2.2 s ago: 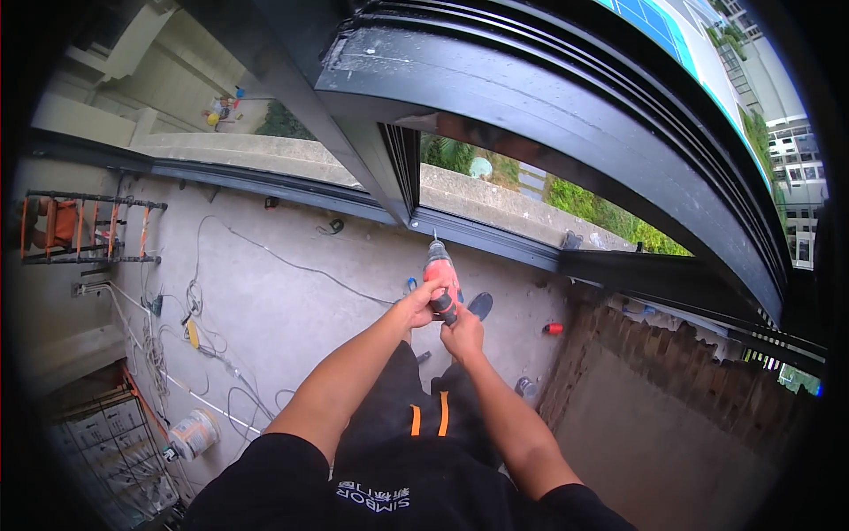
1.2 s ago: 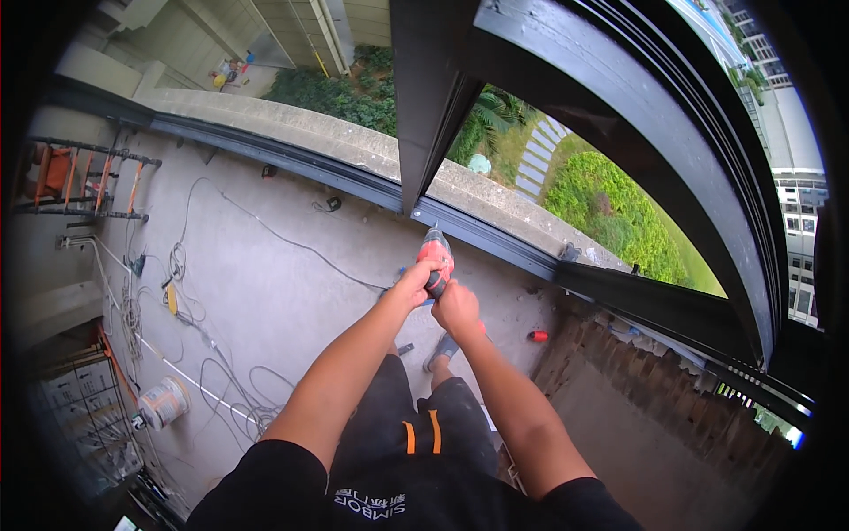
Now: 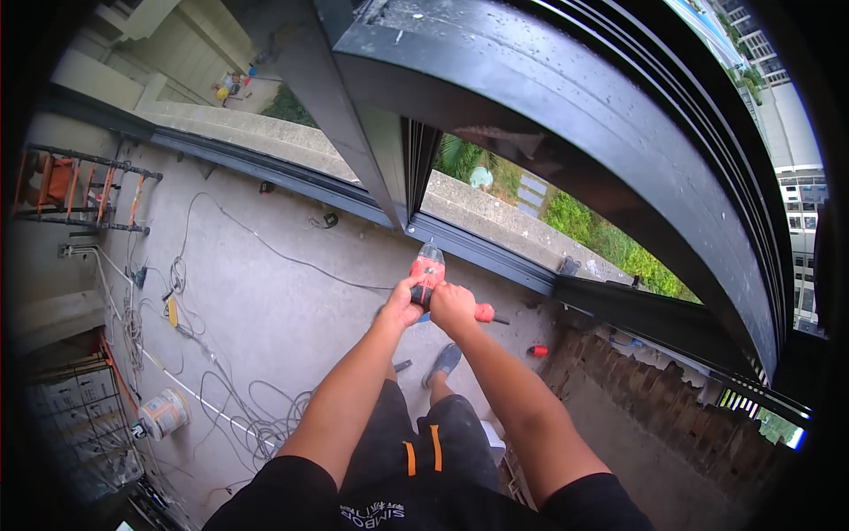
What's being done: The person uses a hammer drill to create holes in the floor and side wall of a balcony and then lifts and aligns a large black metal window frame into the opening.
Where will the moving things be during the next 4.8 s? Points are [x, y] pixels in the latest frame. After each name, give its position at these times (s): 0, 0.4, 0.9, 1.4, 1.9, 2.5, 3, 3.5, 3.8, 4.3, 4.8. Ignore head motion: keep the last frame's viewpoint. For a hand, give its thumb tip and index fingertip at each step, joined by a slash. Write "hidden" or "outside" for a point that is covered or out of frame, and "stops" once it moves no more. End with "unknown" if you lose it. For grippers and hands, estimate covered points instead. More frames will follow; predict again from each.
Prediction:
left hand: [425, 273]/[435, 274] [426, 272]/[436, 271] [423, 268]/[435, 268] [425, 265]/[436, 265] [429, 263]/[438, 263] [446, 259]/[438, 270] [441, 262]/[425, 272] stops
right hand: [441, 303]/[444, 300] [444, 299]/[446, 298] [443, 295]/[445, 294] [443, 294]/[446, 292] [446, 295]/[449, 289] [453, 280]/[459, 273] [455, 286]/[462, 274] [452, 289]/[461, 273] stops

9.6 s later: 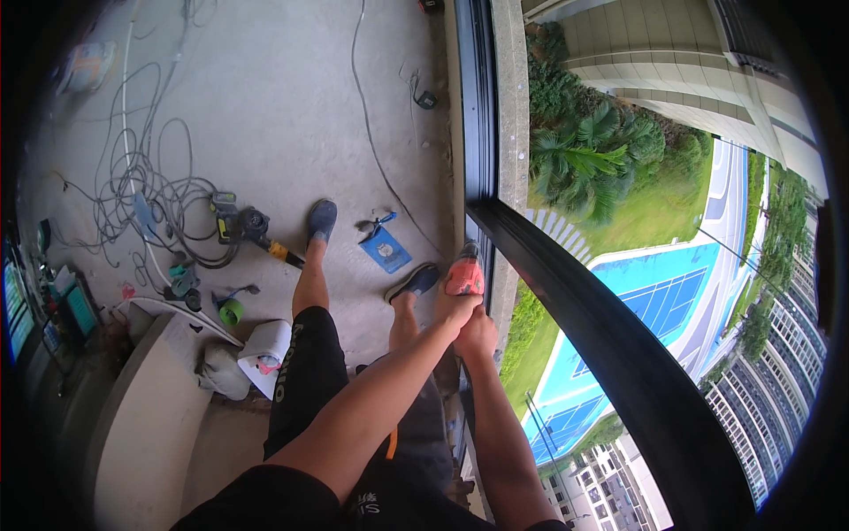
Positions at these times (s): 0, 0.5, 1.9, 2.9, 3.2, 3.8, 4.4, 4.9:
red corded power drill: [464, 277] [462, 285] [441, 180] [456, 93] [456, 92] [453, 90] [456, 77] [461, 86]
left hand: [477, 295]/[457, 273] [478, 304]/[454, 281] [460, 218]/[431, 184] [483, 114]/[448, 101] [476, 104]/[445, 95] [470, 106]/[441, 98] [478, 78]/[447, 83] [475, 92]/[453, 97]
right hand: [456, 320]/[475, 315] [456, 328]/[470, 326] [423, 259]/[449, 251] [442, 144]/[464, 147] [442, 136]/[461, 145] [451, 132]/[463, 142] [460, 118]/[469, 127] [472, 118]/[481, 130]

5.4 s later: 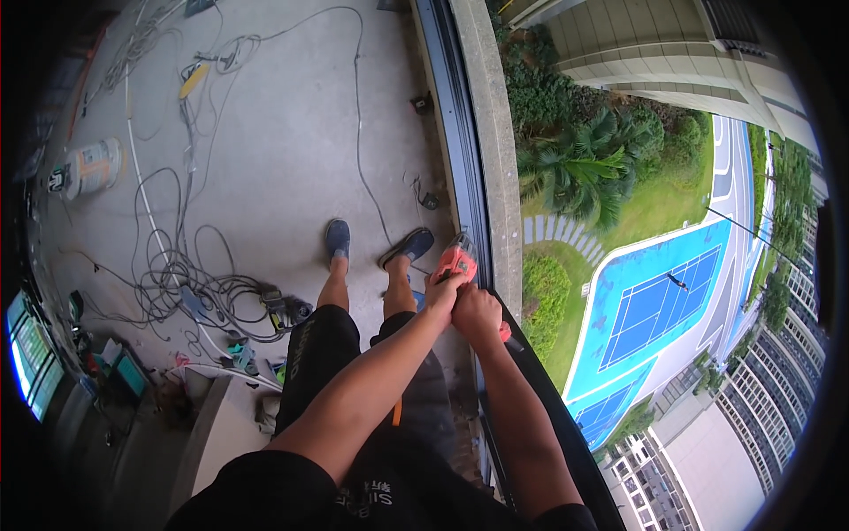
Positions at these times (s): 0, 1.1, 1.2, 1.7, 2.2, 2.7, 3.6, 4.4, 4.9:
left hand: [466, 274]/[447, 268] [467, 270]/[453, 264] [468, 270]/[453, 264] [478, 268]/[455, 261] [483, 262]/[451, 254] [481, 258]/[453, 253] stops

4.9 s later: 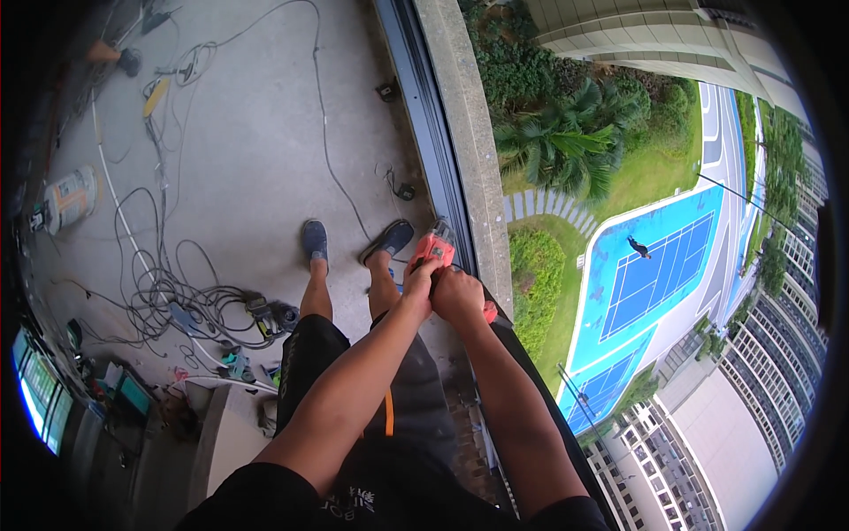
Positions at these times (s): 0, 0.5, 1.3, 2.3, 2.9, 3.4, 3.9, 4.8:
red corded power drill: [434, 252] [434, 251] [435, 249] [439, 247] [437, 249] [435, 252] [426, 259] [354, 199]
left hand: [445, 257]/[422, 250] [447, 252]/[426, 247] [448, 250]/[427, 246] [438, 252]/[422, 246] [433, 253]/[435, 254] [433, 259]/[438, 263] [420, 271]/[419, 269] [359, 226]/[358, 218]
right hand: [442, 282]/[449, 282] [442, 281]/[449, 280] [444, 280]/[451, 278] [444, 281]/[446, 278] [433, 277]/[433, 277] [430, 281]/[430, 282] [424, 294]/[428, 296] [360, 272]/[376, 256]

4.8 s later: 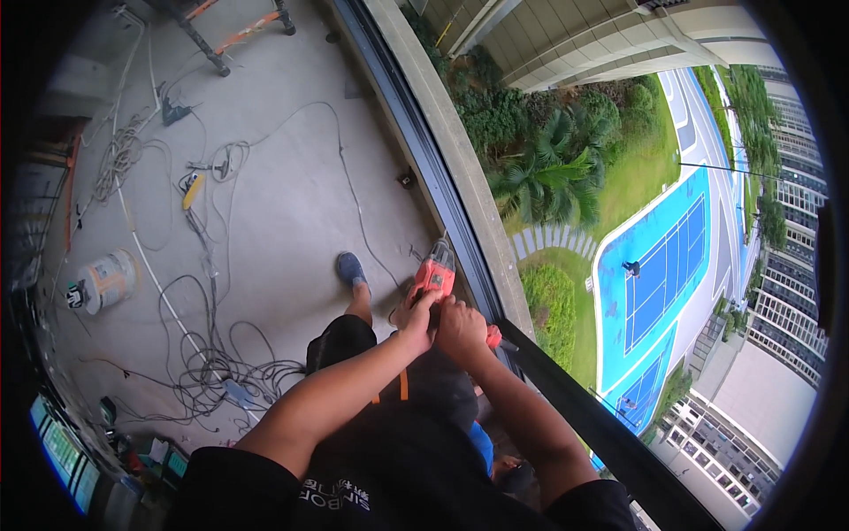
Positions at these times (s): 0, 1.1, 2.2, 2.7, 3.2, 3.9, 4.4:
red corded power drill: [434, 277] [428, 206] [423, 199] [425, 197] stops
left hand: [441, 294]/[435, 289] [440, 206]/[421, 216] [431, 201]/[420, 209] [431, 200]/[422, 211] [434, 198]/[424, 208] [435, 194]/[423, 206] [432, 194]/[424, 200]
right hand: [446, 322]/[454, 311] [440, 240]/[450, 227] [434, 225]/[442, 224] [437, 214]/[443, 216] stops

